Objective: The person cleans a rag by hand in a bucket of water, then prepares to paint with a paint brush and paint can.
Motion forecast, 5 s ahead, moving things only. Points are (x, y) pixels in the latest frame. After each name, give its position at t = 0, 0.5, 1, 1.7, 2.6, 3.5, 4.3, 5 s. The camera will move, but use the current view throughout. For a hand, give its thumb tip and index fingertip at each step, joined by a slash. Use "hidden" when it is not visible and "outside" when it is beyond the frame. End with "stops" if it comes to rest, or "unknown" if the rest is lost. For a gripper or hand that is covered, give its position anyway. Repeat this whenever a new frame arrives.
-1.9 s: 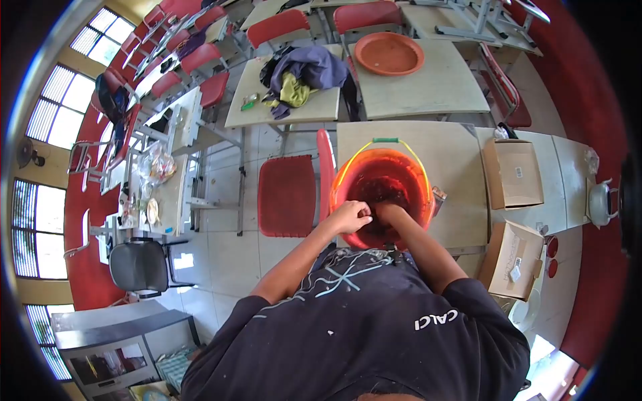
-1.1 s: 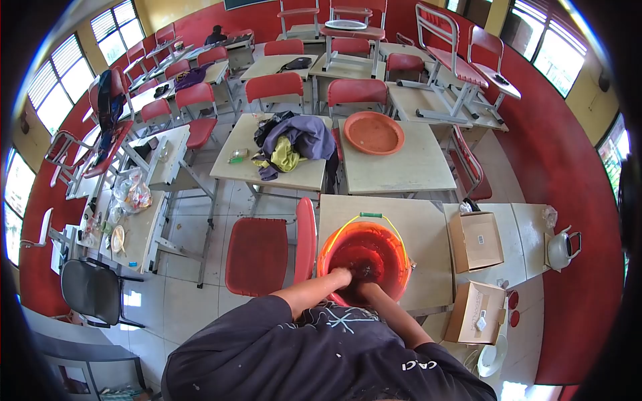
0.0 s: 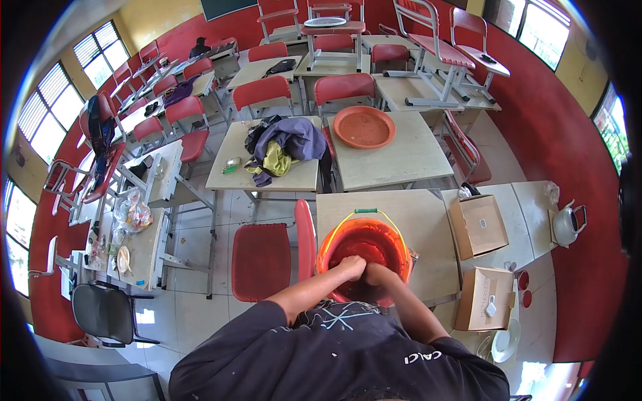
red checkered rag: (362, 276) (362, 273) (389, 263) (357, 274) (387, 254) (363, 275) (376, 257) (377, 260)
left hand: (352, 275)/(358, 267) (353, 280)/(353, 267) (367, 257)/(368, 246) (345, 285)/(349, 282) (377, 237)/(389, 230) (361, 289)/(365, 264) (365, 264)/(368, 257) (371, 273)/(369, 263)
right hand: (361, 278)/(359, 272) (367, 268)/(366, 263) (411, 250)/(411, 247) (359, 272)/(358, 260) (404, 241)/(402, 234) (370, 268)/(366, 266) (393, 254)/(388, 248) (380, 268)/(380, 256)

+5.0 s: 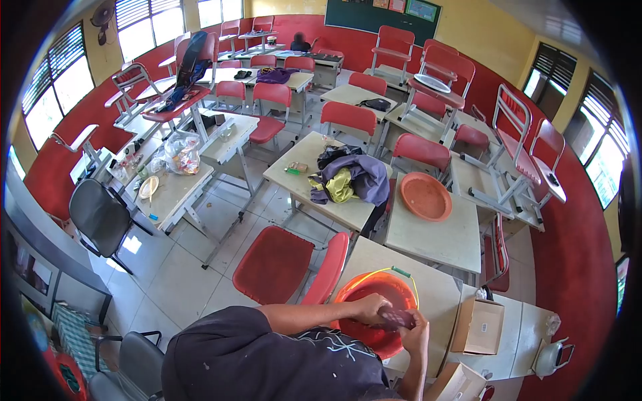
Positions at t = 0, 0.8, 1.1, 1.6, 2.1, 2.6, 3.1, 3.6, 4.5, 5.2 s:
red checkered rag: (396, 318) (389, 311) (370, 319) (381, 311) (376, 310) (384, 311) (375, 313) (366, 326) stops
left hand: (385, 326)/(386, 317) (380, 289)/(375, 313) (378, 290)/(380, 305) (383, 293)/(387, 312) (383, 316)/(382, 319) (383, 335)/(382, 330) (362, 335)/(363, 331) (361, 341)/(361, 335) (361, 323)/(367, 320) (361, 325)/(371, 318)
right hand: (397, 325)/(402, 315) (390, 316)/(398, 312) (362, 337)/(376, 336) (409, 299)/(405, 297) (398, 293)/(385, 293) (398, 292)/(392, 298) (382, 313)/(395, 299) (375, 325)/(378, 318) (369, 333)/(369, 329) (361, 332)/(363, 329)

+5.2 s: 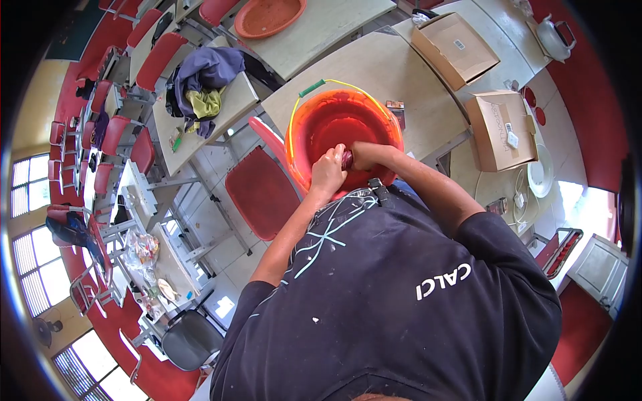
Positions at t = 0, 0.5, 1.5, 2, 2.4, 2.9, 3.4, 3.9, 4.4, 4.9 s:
red checkered rag: (346, 159) (345, 166) (340, 151) (345, 164) (351, 152) (337, 138) (335, 141) (322, 145) (320, 137) (335, 147)
left hand: (342, 168)/(341, 154) (331, 170)/(336, 156) (325, 157)/(325, 151) (328, 170)/(328, 164) (340, 151)/(338, 146) (327, 141)/(326, 137) (324, 138)/(324, 141) (316, 136)/(319, 131) (318, 160)/(317, 115) (277, 189)/(327, 130)
right hand: (353, 170)/(352, 166) (349, 151)/(346, 145) (354, 145)/(349, 138) (356, 154)/(352, 150) (349, 139)/(352, 141) (346, 126)/(354, 125) (352, 121)/(352, 116) (342, 151)/(340, 145) (353, 149)/(350, 142) (348, 121)/(382, 79)

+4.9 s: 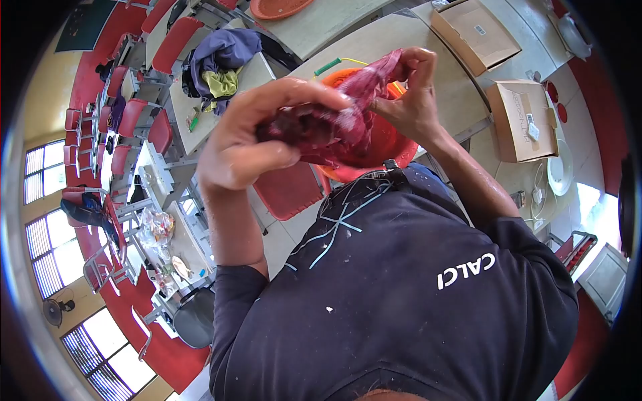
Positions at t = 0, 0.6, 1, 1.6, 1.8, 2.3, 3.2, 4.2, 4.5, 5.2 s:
red checkered rag: (343, 118) (356, 134) (362, 143) (349, 94) (339, 81) (357, 132) (345, 118) (338, 100) (330, 104) (331, 132)
left hand: (278, 158)/(329, 97) (345, 129)/(345, 117) (349, 160)/(350, 155) (317, 99)/(316, 88) (304, 76)/(300, 59) (351, 135)/(347, 128) (363, 129)/(352, 102) (335, 76)/(310, 71) (287, 90)/(282, 90) (310, 101)/(353, 106)
right hand: (360, 96)/(395, 54) (363, 134)/(364, 126) (377, 149)/(371, 145) (379, 75)/(370, 62) (382, 62)/(370, 42) (363, 131)/(358, 123) (361, 121)/(352, 115) (341, 145)/(334, 124) (368, 115)/(356, 85) (351, 151)/(328, 146)

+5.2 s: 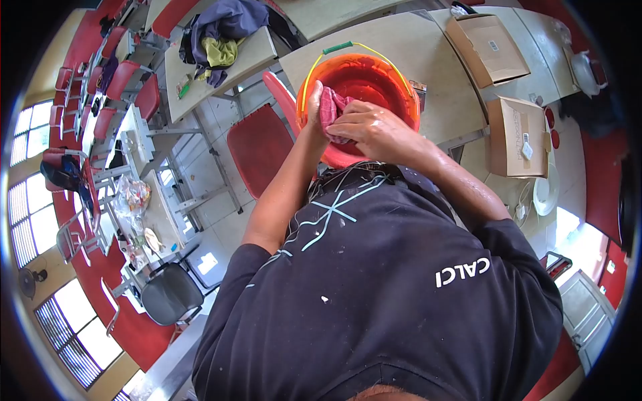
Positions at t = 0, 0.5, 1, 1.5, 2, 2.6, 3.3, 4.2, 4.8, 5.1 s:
red checkered rag: (333, 115) (349, 111) (351, 124) (353, 132) (353, 130) (352, 108) (357, 99) (333, 111) (358, 119) (359, 124)
left hand: (315, 80)/(357, 93) (322, 89)/(360, 96) (367, 128)/(364, 121) (365, 133)/(369, 128) (366, 134)/(368, 127) (345, 117)/(341, 101) (333, 75)/(338, 73) (344, 128)/(351, 104) (364, 137)/(362, 127) (359, 136)/(354, 109)
right hand: (354, 137)/(331, 128) (370, 91)/(367, 78) (348, 93)/(343, 101) (348, 98)/(345, 105) (347, 95)/(346, 98) (371, 112)/(378, 116) (378, 85)/(367, 76) (353, 118)/(353, 82) (363, 120)/(361, 108) (368, 139)/(357, 108)

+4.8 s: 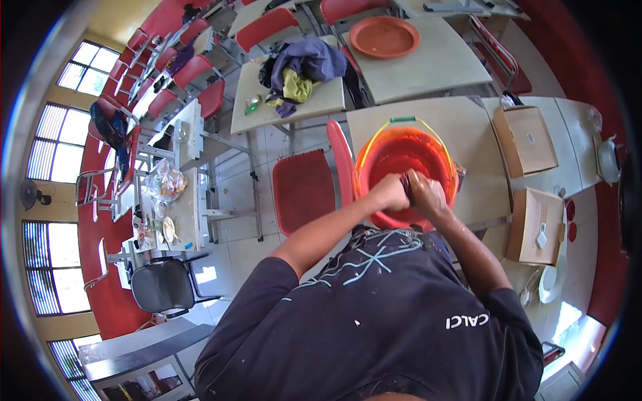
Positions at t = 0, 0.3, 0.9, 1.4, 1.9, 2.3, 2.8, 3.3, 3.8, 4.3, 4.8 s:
red checkered rag: (406, 186) (407, 192) (413, 151) (429, 150) (438, 149) (395, 82) (432, 58) (422, 110) (411, 180) (402, 176) (402, 176)
left hand: (408, 203)/(407, 195) (404, 202)/(405, 177) (399, 155)/(393, 132) (379, 155)/(375, 136) (406, 130)/(414, 109) (303, 3)/outside (350, 2)/outside (331, 109)/(329, 100) (341, 228)/(344, 220) (312, 281)/(310, 283) (329, 307)/(328, 308)
right hand: (410, 189)/(412, 178) (412, 205)/(410, 177) (436, 162)/(441, 157) (503, 130)/(509, 122) (481, 137)/(493, 104) (530, 103)/(524, 74) (535, 27)/(529, 18) (510, 153)/(504, 138) (468, 241)/(461, 235) (465, 236)/(463, 237) (421, 256)/(421, 251)

